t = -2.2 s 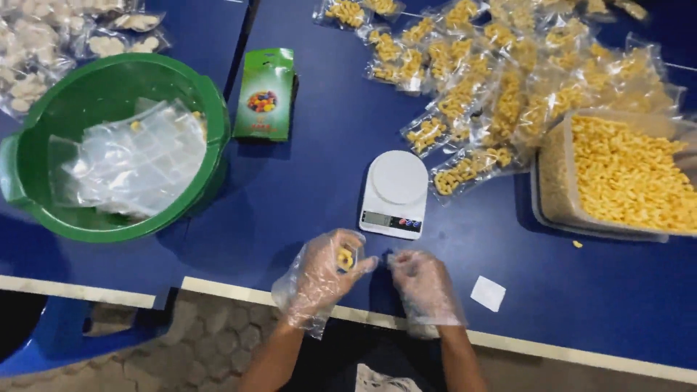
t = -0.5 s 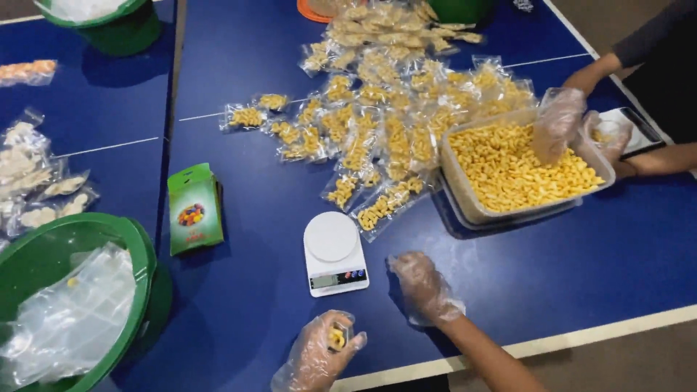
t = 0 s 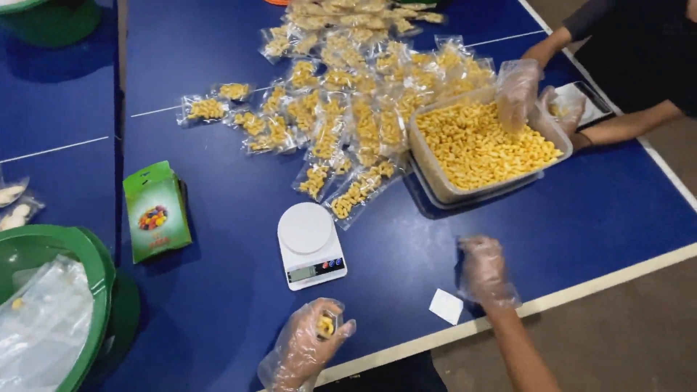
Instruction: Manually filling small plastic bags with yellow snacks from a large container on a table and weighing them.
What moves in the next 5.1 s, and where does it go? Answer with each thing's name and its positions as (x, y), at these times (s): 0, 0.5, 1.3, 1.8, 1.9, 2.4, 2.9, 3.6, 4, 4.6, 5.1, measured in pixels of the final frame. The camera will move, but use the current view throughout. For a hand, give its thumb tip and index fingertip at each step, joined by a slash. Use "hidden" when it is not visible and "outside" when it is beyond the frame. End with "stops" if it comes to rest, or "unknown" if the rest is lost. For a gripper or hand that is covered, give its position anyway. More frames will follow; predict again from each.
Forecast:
small clear bag of yellow snacks: (326, 324) (348, 307) (336, 282) (328, 265) (310, 248) (302, 227) (298, 225) (297, 222) (335, 250) (362, 283) (395, 291)
left hand: (351, 324)/(338, 316) (373, 308)/(359, 301) (381, 310)/(384, 281) (341, 264)/(335, 246) (313, 240)/(300, 223) (285, 210)/(260, 205) (242, 260)/(225, 252) (274, 230)/(273, 233) (312, 250)/(307, 255) (343, 283)/(338, 283) (380, 287)/(376, 287)
right hand: (468, 250)/(461, 242) (398, 263)/(398, 256) (379, 339)/(366, 316) (395, 316)/(382, 292) (409, 299)/(399, 284) (453, 283)/(452, 274) (427, 297)/(433, 281) (439, 282)/(444, 273) (456, 166)/(459, 154) (459, 155)/(461, 146) (412, 276)/(409, 268)

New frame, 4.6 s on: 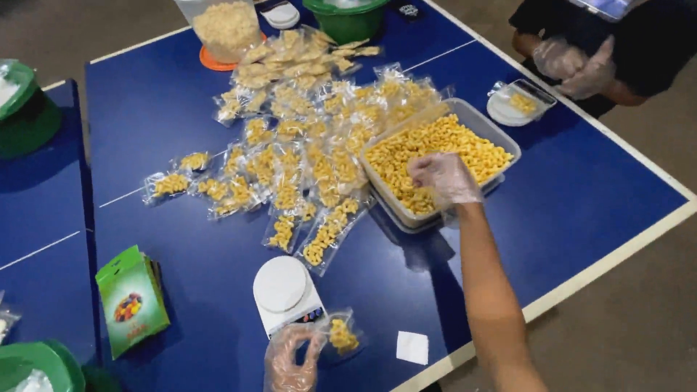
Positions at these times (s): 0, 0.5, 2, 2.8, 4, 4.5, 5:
small clear bag of yellow snacks: (341, 333) (364, 343) (278, 281) (275, 277) (335, 390) (337, 360) (339, 336)
left hand: (320, 339)/(316, 340) (350, 341)/(346, 341) (232, 323)/(244, 335) (248, 271)/(252, 275) outside/(332, 366) unknown
right hand: (414, 182)/(413, 173) (375, 325)/(369, 319) (434, 282)/(437, 277) (397, 257)/(400, 259) unknown

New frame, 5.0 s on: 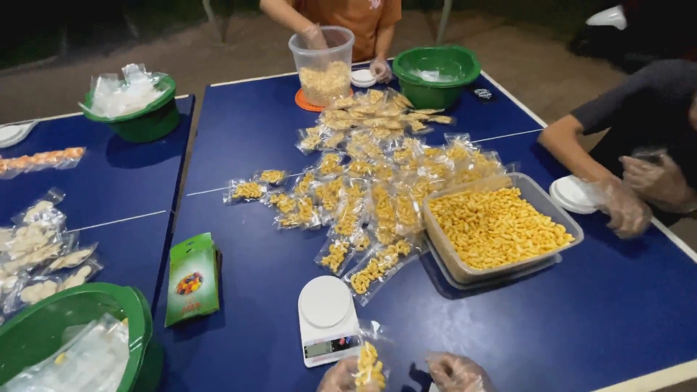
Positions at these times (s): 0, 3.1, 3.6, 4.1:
small clear plastic bag: hidden hidden (98, 349) outside
left hand: (382, 384)/(376, 366) (158, 352)/(151, 340) (99, 356)/(97, 357) outside

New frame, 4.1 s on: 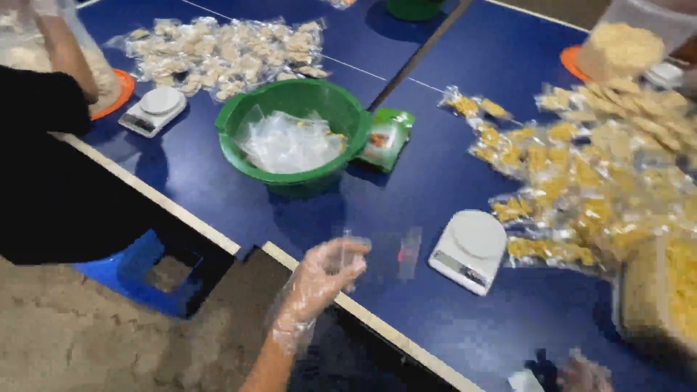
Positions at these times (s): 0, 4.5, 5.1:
small clear plastic bag: (383, 253) (548, 359) (599, 297)
left hand: (363, 262)/(366, 249) (570, 378)/(553, 362) (625, 314)/(613, 304)

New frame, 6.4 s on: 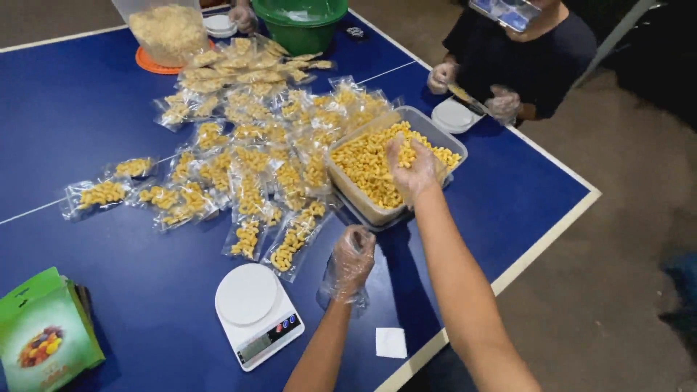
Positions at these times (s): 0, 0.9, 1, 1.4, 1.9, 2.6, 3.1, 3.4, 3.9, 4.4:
small clear plastic bag: (356, 241) (360, 355) (364, 358) (360, 367) (358, 362) stops
handful of yellow snacks: (406, 154) (414, 376) (417, 378) (404, 367) (378, 372) (384, 361) (368, 360) (367, 365) (381, 347) (374, 356)
left hand: (373, 236)/(366, 236) (374, 355)/(371, 346) (375, 360)/(374, 348) (369, 373)/(373, 357) (371, 364)/(367, 356) (363, 362)/(367, 356) (370, 363)/(365, 358) (368, 363)/(365, 354) (367, 360)/(366, 357) (370, 363)/(362, 359)
right hand: (409, 142)/(400, 142) (410, 362)/(402, 359) (414, 365)/(408, 358) (385, 374)/(390, 363) (374, 354)/(360, 366) (363, 354)/(358, 348) (367, 333)/(355, 363) (359, 349)/(353, 355) (361, 335)/(357, 343) (373, 332)/(363, 349)

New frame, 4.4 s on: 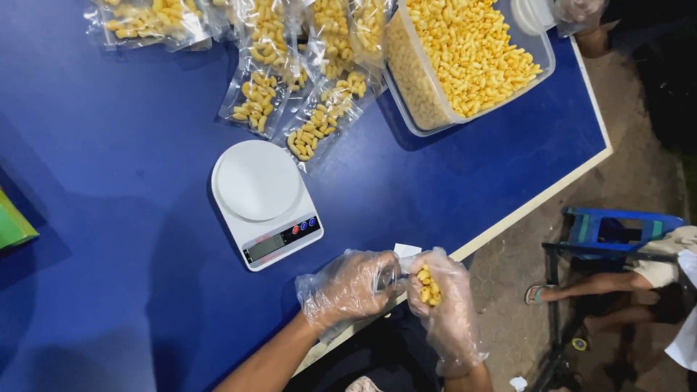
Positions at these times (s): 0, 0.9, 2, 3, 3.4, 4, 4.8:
handful of yellow snacks: (428, 286) (424, 285) (427, 289) (426, 306) (428, 305) (424, 303) (426, 295)
right hand: (430, 261)/(413, 276) (418, 260)/(411, 260) (401, 281)/(387, 247) (412, 284)/(383, 259) (416, 277)/(398, 279) (411, 277)/(389, 267) (431, 267)/(401, 283)

